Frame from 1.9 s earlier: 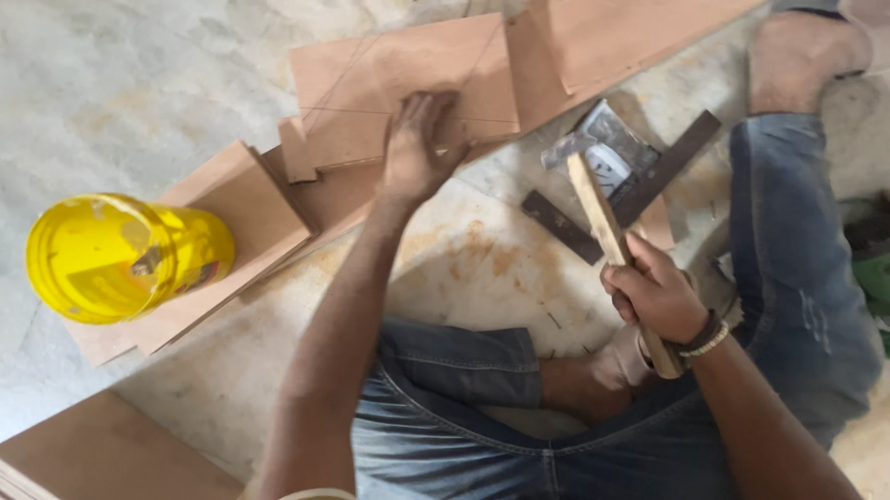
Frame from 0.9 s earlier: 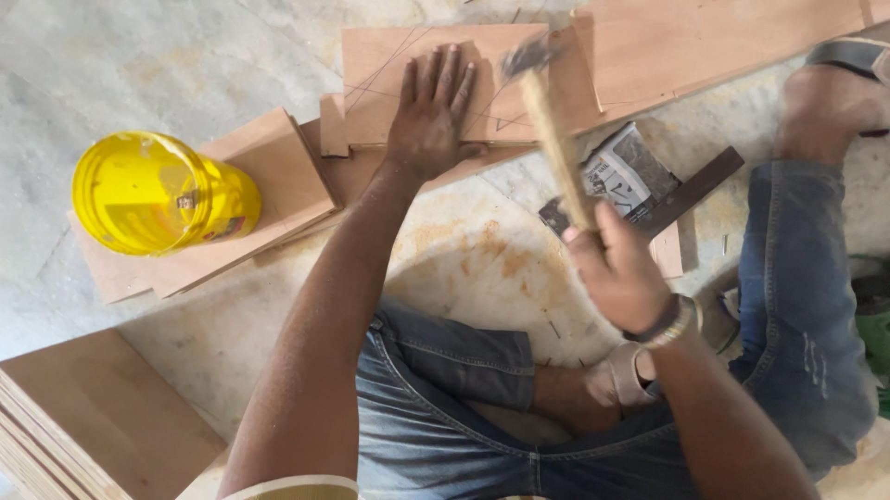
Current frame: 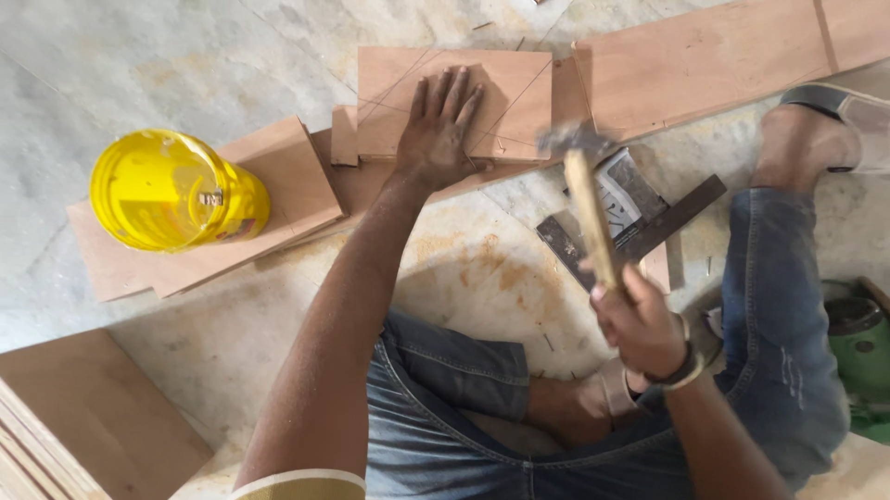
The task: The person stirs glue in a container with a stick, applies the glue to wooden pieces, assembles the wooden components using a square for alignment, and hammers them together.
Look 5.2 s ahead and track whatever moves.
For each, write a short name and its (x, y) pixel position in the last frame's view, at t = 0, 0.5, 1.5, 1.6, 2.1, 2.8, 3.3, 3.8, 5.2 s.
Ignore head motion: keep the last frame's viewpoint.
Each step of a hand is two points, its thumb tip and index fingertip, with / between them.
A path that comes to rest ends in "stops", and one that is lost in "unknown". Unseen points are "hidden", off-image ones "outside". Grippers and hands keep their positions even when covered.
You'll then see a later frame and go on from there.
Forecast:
hammer with wooden handle: (595, 236) (580, 276) (571, 288) (571, 286) (569, 280) (571, 278) (587, 217) (603, 205) (577, 229)
small metal nail: hidden hidden (501, 148) (500, 145) (519, 143) (518, 138) (519, 148) (521, 149) hidden
left hand: (490, 170)/(479, 84) (471, 165)/(463, 127) (494, 154)/(497, 140) (496, 148)/(498, 138) (513, 150)/(516, 134) (514, 147)/(514, 133) (520, 158)/(514, 122) (521, 157)/(515, 130) (508, 171)/(497, 92)
right hand: (596, 282)/(583, 267) (579, 303)/(567, 294) (569, 315)/(558, 301) (570, 314)/(558, 301) (568, 311)/(556, 298) (569, 309)/(558, 295) (590, 273)/(591, 245) (591, 263)/(594, 236) (576, 262)/(582, 255)

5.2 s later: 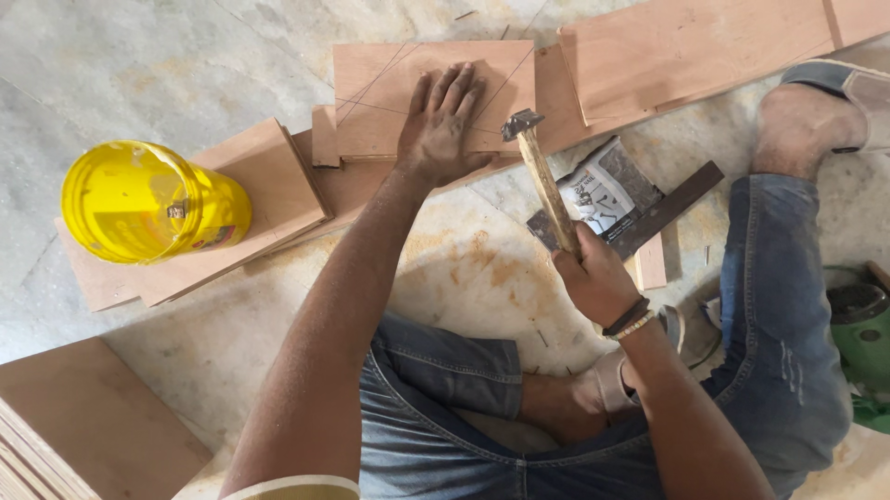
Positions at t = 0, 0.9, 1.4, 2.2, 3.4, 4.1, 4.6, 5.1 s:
hammer with wooden handle: (558, 215) (663, 155) (703, 138) (704, 89) (561, 212) (627, 150) (569, 259) (575, 275)
left hand: (490, 160)/(475, 79) (495, 155)/(481, 74) (491, 157)/(478, 78) (495, 154)/(481, 75) (495, 157)/(481, 80) (500, 150)/(486, 72) (495, 151)/(478, 77) (393, 151)/(329, 131)
right hand: (557, 249)/(564, 242) (605, 235)/(608, 209) (602, 211)/(604, 198) (646, 199)/(647, 188) (562, 213)/(575, 208) (624, 224)/(624, 215) (589, 287)/(597, 265) (584, 300)/(595, 279)

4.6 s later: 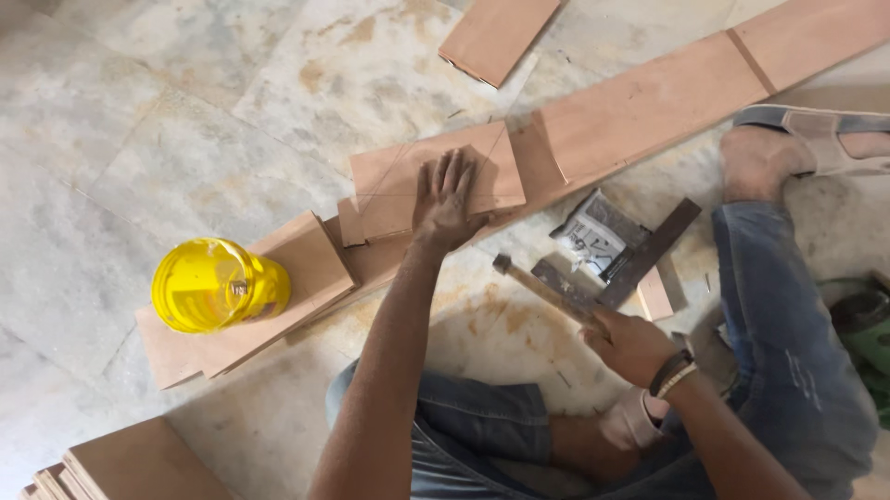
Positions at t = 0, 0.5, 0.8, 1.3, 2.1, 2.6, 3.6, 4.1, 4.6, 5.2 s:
hammer with wooden handle: (563, 304) (572, 321) (575, 324) (564, 332) (564, 332) (564, 332) (564, 332) (564, 332) (564, 332) (560, 323)
pencil-marked stack of plywood pieces: (437, 181) (439, 177) (444, 175) (455, 192) (452, 182) (440, 185) stops
small metal nail: hidden hidden hidden hidden hidden hidden hidden hidden (543, 266) (521, 287)
left hand: (488, 216)/(468, 158) (400, 222)/(345, 210) (408, 217)/(354, 206) (410, 231)/(390, 243) (389, 211)/(372, 210) (480, 233)/(457, 198) (489, 246)/(476, 219) (484, 240)/(476, 225) (503, 267)/(500, 240) (520, 293)/(524, 282)
right hand: (586, 331)/(592, 311) (586, 346)/(595, 326) (579, 329)/(591, 315) (584, 255)/(583, 247) (581, 258)/(580, 247) (588, 261)/(589, 255) (587, 264)/(589, 249) (580, 258)/(587, 257) (550, 273)/(551, 265) (529, 280)/(525, 270)

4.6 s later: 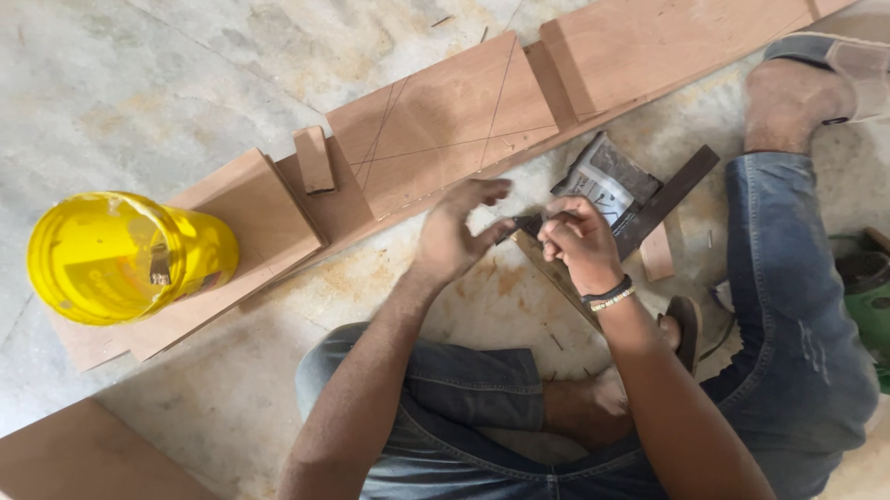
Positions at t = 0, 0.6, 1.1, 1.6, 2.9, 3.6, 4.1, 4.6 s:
hammer with wooden handle: (560, 282) (560, 275) (560, 270) (570, 283) (523, 244) (595, 149) (738, 144) (773, 215)
small metal nail: (545, 218) (524, 244) (494, 201) (463, 156) (461, 152) hidden hidden hidden
left hand: (511, 225)/(508, 194) (525, 251)/(528, 238) (460, 179)/(460, 173) (458, 160)/(459, 153) (459, 160)/(458, 158) (426, 152)/(390, 95) (431, 153)/(390, 97) (420, 160)/(386, 105)
right hand: (552, 225)/(554, 216) (534, 236)/(526, 222) (552, 281)/(564, 260) (580, 324)/(571, 280) (532, 276)/(536, 206) (590, 258)/(598, 203) (676, 242)/(681, 222) (709, 238)/(744, 215)

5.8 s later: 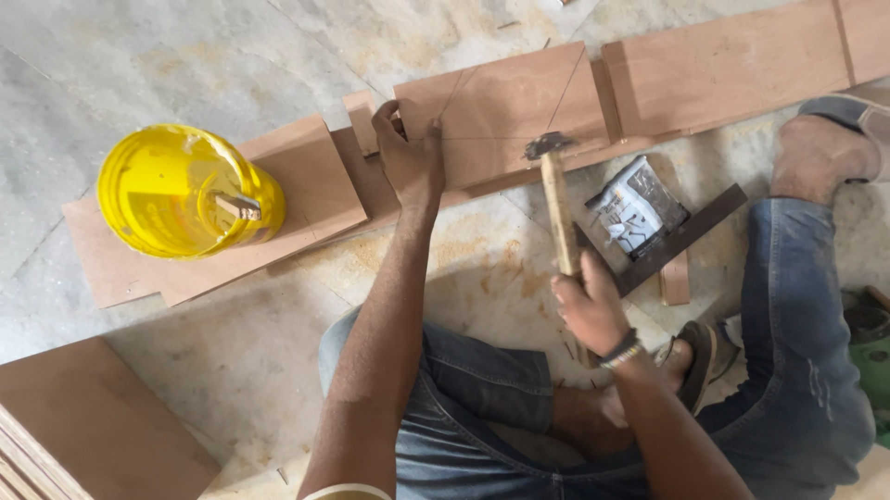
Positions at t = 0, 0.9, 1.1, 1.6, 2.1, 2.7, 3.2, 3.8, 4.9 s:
hammer with wooden handle: (563, 236) (570, 220) (727, 135) (714, 151) (658, 169) (845, 165) (624, 193) (579, 297) hidden
pencil-marked stack of plywood pieces: (501, 115) (499, 107) (498, 110) (498, 111) (495, 110) (493, 110) (506, 108) (511, 132) (560, 196)
left hand: (435, 119)/(393, 99) (433, 117)/(392, 97) (433, 116)/(390, 97) (433, 119)/(392, 100) (431, 116)/(385, 98) (429, 117)/(375, 95) (430, 115)/(373, 93) (446, 141)/(399, 129) (534, 171)/(520, 191)
right hand: (554, 278)/(555, 265) (560, 252)/(557, 251) (674, 246)/(676, 236) (661, 253)/(665, 227) (635, 258)/(637, 237) (707, 254)/(712, 236) (621, 277)/(614, 268) (579, 322)/(586, 311) (572, 260)/(598, 235)

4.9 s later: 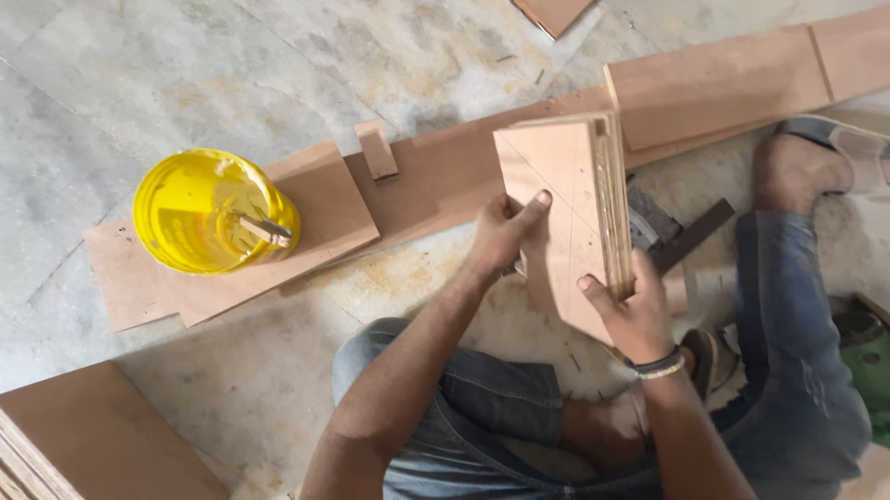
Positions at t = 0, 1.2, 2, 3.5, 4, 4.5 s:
hammer with wooden handle: hidden (568, 317) (568, 317) (568, 317) (557, 315) (570, 240)
pencil-marked stack of plywood pieces: (567, 222) (513, 159) (511, 155) (548, 174) (551, 157) (547, 159)
left hand: (541, 201)/(528, 219) (462, 172)/(433, 154) (452, 170)/(417, 163) (464, 170)/(448, 154) (450, 160)/(447, 147) (441, 159)/(441, 141)
right hand: (583, 284)/(606, 259) (548, 242)/(560, 191) (587, 210)/(595, 184) (646, 167)/(635, 175) (558, 331)/(570, 312) (579, 280)/(585, 218)

